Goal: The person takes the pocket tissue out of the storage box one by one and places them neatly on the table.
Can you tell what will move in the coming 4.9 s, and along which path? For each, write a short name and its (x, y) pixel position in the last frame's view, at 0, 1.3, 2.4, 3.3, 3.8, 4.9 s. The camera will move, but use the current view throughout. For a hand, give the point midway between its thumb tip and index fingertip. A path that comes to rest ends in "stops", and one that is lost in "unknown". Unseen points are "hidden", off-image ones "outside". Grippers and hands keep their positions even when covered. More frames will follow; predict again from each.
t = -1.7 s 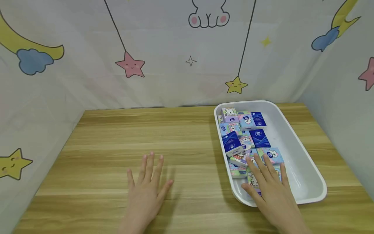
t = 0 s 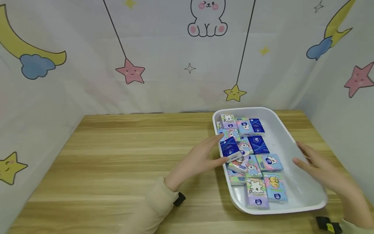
dark blue tissue pack: (230, 149) (231, 147) (199, 131) (200, 137) stops
left hand: (222, 145) (229, 146) (199, 129) (197, 134) stops

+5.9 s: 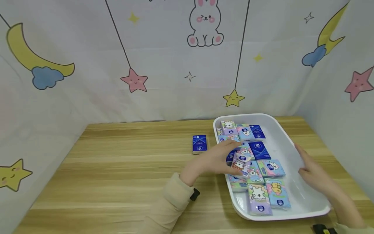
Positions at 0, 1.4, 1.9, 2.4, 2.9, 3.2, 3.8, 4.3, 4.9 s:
lilac tissue pack with red cartoon: (241, 164) (242, 166) (243, 163) (231, 147) (206, 137) (196, 137) (186, 139) (186, 141) (186, 143)
left hand: (237, 156) (240, 164) (241, 161) (228, 147) (205, 136) (196, 136) (185, 138) (184, 139) (184, 141)

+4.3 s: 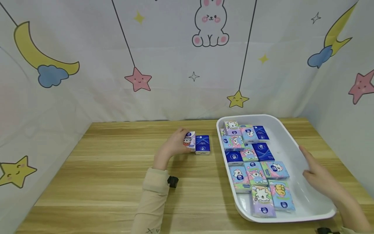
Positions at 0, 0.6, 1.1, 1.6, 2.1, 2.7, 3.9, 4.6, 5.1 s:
left hand: (187, 139) (187, 141) (187, 141) (187, 141) (190, 140) (208, 141) (243, 178) (240, 178) (240, 179)

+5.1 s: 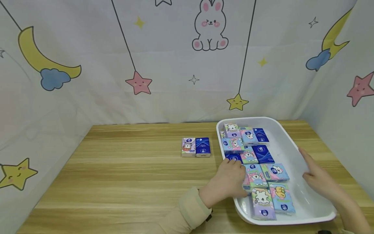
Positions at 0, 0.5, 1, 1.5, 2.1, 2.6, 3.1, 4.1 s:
light blue cartoon tissue pack: (245, 182) (244, 175) (235, 155) (207, 140) (185, 137) (179, 139) (175, 142) (176, 146)
left hand: (240, 181) (242, 175) (232, 155) (205, 139) (185, 134) (179, 137) (174, 140) (175, 144)

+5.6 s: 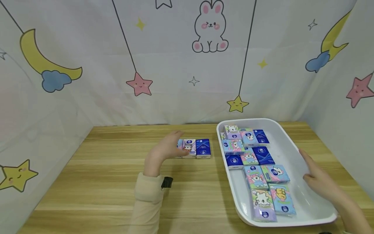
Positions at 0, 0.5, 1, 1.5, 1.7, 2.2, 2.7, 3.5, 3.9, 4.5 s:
purple and green cartoon tissue pack: (264, 205) (264, 205) (264, 205) (264, 205) (264, 205) (264, 207) (265, 206) (263, 205) (262, 199) (254, 180)
left hand: (184, 142) (211, 148) (241, 170) (259, 194) (263, 201) (264, 208) (263, 209) (262, 206) (261, 202) (251, 180)

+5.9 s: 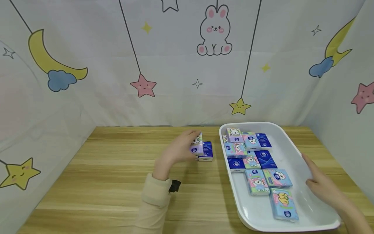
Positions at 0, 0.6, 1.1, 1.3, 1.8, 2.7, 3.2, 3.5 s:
purple and green cartoon tissue pack: (196, 144) (178, 142) (169, 143) (168, 145) (165, 146) (165, 150) stops
left hand: (194, 143) (177, 140) (168, 142) (168, 143) (162, 142) (163, 145) stops

